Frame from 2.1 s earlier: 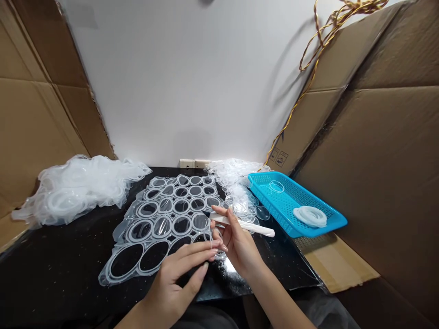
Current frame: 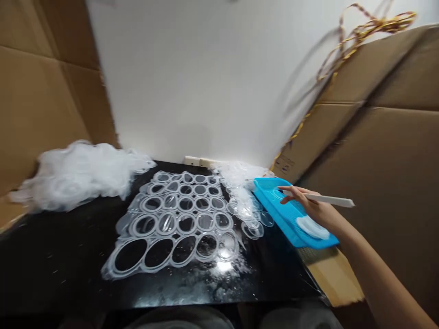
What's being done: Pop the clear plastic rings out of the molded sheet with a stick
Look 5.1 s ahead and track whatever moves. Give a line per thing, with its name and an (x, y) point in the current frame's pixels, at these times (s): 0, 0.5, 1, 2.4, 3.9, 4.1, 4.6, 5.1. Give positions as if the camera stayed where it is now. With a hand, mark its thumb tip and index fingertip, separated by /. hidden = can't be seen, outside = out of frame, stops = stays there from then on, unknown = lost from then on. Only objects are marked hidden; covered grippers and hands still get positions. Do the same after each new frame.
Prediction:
white stick tool: (318, 198) (199, 202) (173, 213) (161, 218) (167, 212) (169, 215) (215, 189) (240, 192)
molded plastic ring sheet: (177, 222) (177, 222) (177, 222) (177, 222) (177, 222) (177, 222) (179, 210) (173, 208)
clear plastic disc: hidden hidden (139, 217) (139, 217) (139, 217) (150, 216) (150, 212) (150, 212)
right hand: (287, 188)/(277, 199) (177, 194)/(169, 198) (148, 211)/(143, 212) (140, 222)/(135, 230) (147, 214)/(143, 216) (150, 210)/(146, 210) (199, 183)/(200, 183) (218, 188)/(216, 193)

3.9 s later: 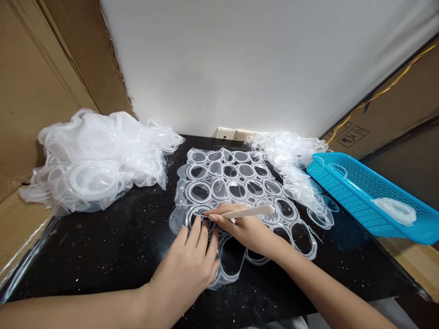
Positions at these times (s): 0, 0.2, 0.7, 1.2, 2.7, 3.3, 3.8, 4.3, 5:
white stick tool: (240, 213) (246, 218) (303, 178) (351, 184) (282, 250) (270, 252) (280, 251) (281, 209) (343, 177)
clear plastic disc: (200, 218) (221, 219) (229, 219) (229, 219) (229, 219) (229, 219) (232, 221) (247, 186) hidden
left hand: (218, 257)/(216, 232) (215, 258)/(213, 230) (210, 252)/(211, 230) (241, 266)/(239, 243) (250, 287)/(247, 257) (249, 293)/(246, 258) (250, 290)/(249, 262) (249, 294)/(248, 256) (251, 284)/(251, 254)
right hand: (213, 216)/(205, 216) (217, 211)/(207, 209) (274, 168)/(266, 167) (305, 176)/(289, 180) (243, 242)/(230, 232) (240, 231)/(229, 221) (241, 231)/(228, 221) (256, 189)/(246, 180) (318, 170)/(312, 173)

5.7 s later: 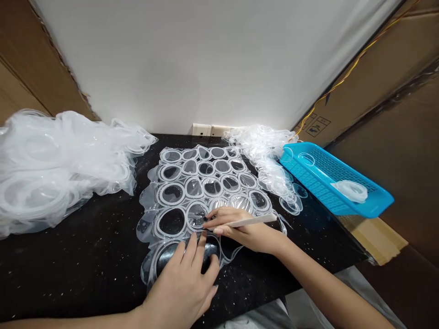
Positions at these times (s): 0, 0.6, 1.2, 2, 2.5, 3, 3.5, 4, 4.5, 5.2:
white stick tool: (241, 223) (249, 229) (295, 165) (259, 208) (270, 263) (268, 189) (319, 175) (282, 201) (281, 202) (285, 242)
clear plastic disc: (197, 216) (205, 207) hidden hidden hidden hidden hidden hidden hidden hidden
clear plastic disc: (221, 211) (221, 211) (221, 211) (221, 211) (220, 212) (233, 181) hidden hidden hidden hidden
left hand: (218, 283)/(213, 256) (216, 281)/(214, 256) (216, 278)/(214, 253) (248, 280)/(240, 246) (244, 281)/(240, 249) (249, 289)/(243, 256) (261, 267)/(255, 234) (272, 272)/(262, 237) (272, 272)/(261, 236) (267, 256)/(261, 234)
right hand: (214, 231)/(202, 229) (220, 213)/(207, 203) (275, 161)/(268, 161) (239, 214)/(230, 219) (235, 236)/(222, 225) (247, 178)/(237, 170) (287, 171)/(273, 173) (264, 206)/(250, 210) (262, 206)/(250, 210) (257, 225)/(244, 215)

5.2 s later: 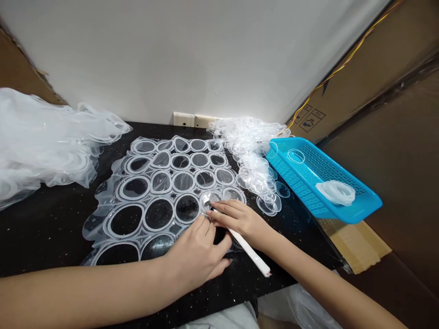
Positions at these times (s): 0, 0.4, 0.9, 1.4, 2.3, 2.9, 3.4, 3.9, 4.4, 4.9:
white stick tool: (244, 245) (258, 179) (273, 192) (271, 202) (266, 174) (300, 156) (256, 171) (254, 198) (275, 165) (295, 153)
clear plastic disc: (209, 202) (241, 178) hidden hidden hidden hidden hidden hidden hidden hidden
clear plastic disc: hidden hidden (233, 197) (233, 197) (246, 172) hidden hidden hidden hidden hidden
clear plastic disc: hidden hidden hidden hidden hidden (224, 177) (224, 177) (224, 176) (244, 159) (266, 146)
left hand: (227, 258)/(224, 234) (229, 260)/(227, 235) (246, 253)/(244, 224) (247, 257)/(244, 228) (246, 260)/(244, 232) (245, 226)/(242, 201) (241, 222)/(238, 199) (241, 222)/(237, 203) (241, 221)/(237, 203) (242, 225)/(238, 206)
right hand: (217, 225)/(208, 213) (239, 167)/(230, 158) (255, 189)/(240, 195) (249, 204)/(237, 208) (253, 167)/(245, 159) (267, 155)/(258, 162) (237, 175)/(230, 179) (232, 183)/(223, 177) (257, 153)/(251, 148) (277, 144)/(270, 141)

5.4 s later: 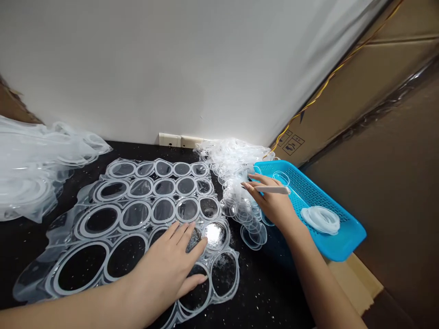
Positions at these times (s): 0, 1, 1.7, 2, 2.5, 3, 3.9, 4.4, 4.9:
white stick tool: (268, 189) (218, 223) (237, 167) (237, 174) (189, 201) (188, 218) (229, 161) (196, 181) (152, 202)
clear plastic disc: (187, 208) (186, 210) (213, 164) hidden hidden hidden hidden hidden hidden
clear plastic disc: hidden hidden (160, 213) (160, 213) (160, 213) (158, 214) (214, 161) hidden hidden
left hand: (206, 273)/(206, 238) (203, 277)/(204, 240) (206, 283)/(206, 244) (194, 296)/(197, 252) (177, 289)/(179, 247) (176, 287)/(179, 247) (172, 292)/(179, 248) (134, 288)/(142, 247) (133, 281)/(140, 246)
right hand: (245, 185)/(242, 187) (193, 226)/(186, 223) (218, 161)/(213, 159) (226, 178)/(232, 186) (165, 212)/(163, 218) (164, 228)/(159, 226) (215, 161)/(214, 164) (169, 189)/(172, 198) (124, 214)/(129, 223)

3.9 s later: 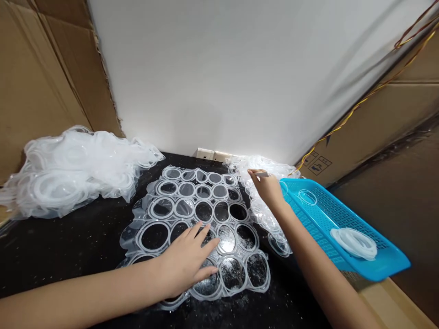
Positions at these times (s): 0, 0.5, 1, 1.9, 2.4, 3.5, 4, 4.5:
white stick tool: (259, 175) (237, 187) (202, 198) (226, 171) (270, 180) (179, 233) (221, 165) (207, 170)
clear plastic disc: (184, 207) (184, 207) (184, 207) (211, 174) hidden hidden hidden hidden
clear plastic disc: hidden hidden hidden (160, 208) (160, 208) (160, 208) (201, 164) hidden
left hand: (217, 269)/(218, 239) (189, 260)/(191, 233) (186, 257)/(189, 232) (187, 263)/(191, 234) (179, 251)/(183, 225) (178, 253)/(177, 235) (176, 246)/(183, 223) (175, 211)/(178, 198)
right hand: (248, 173)/(245, 176) (217, 190)/(215, 198) (185, 204)/(183, 212) (213, 168)/(210, 165) (254, 185)/(259, 194) (158, 224)/(155, 217) (205, 163)/(202, 162) unknown

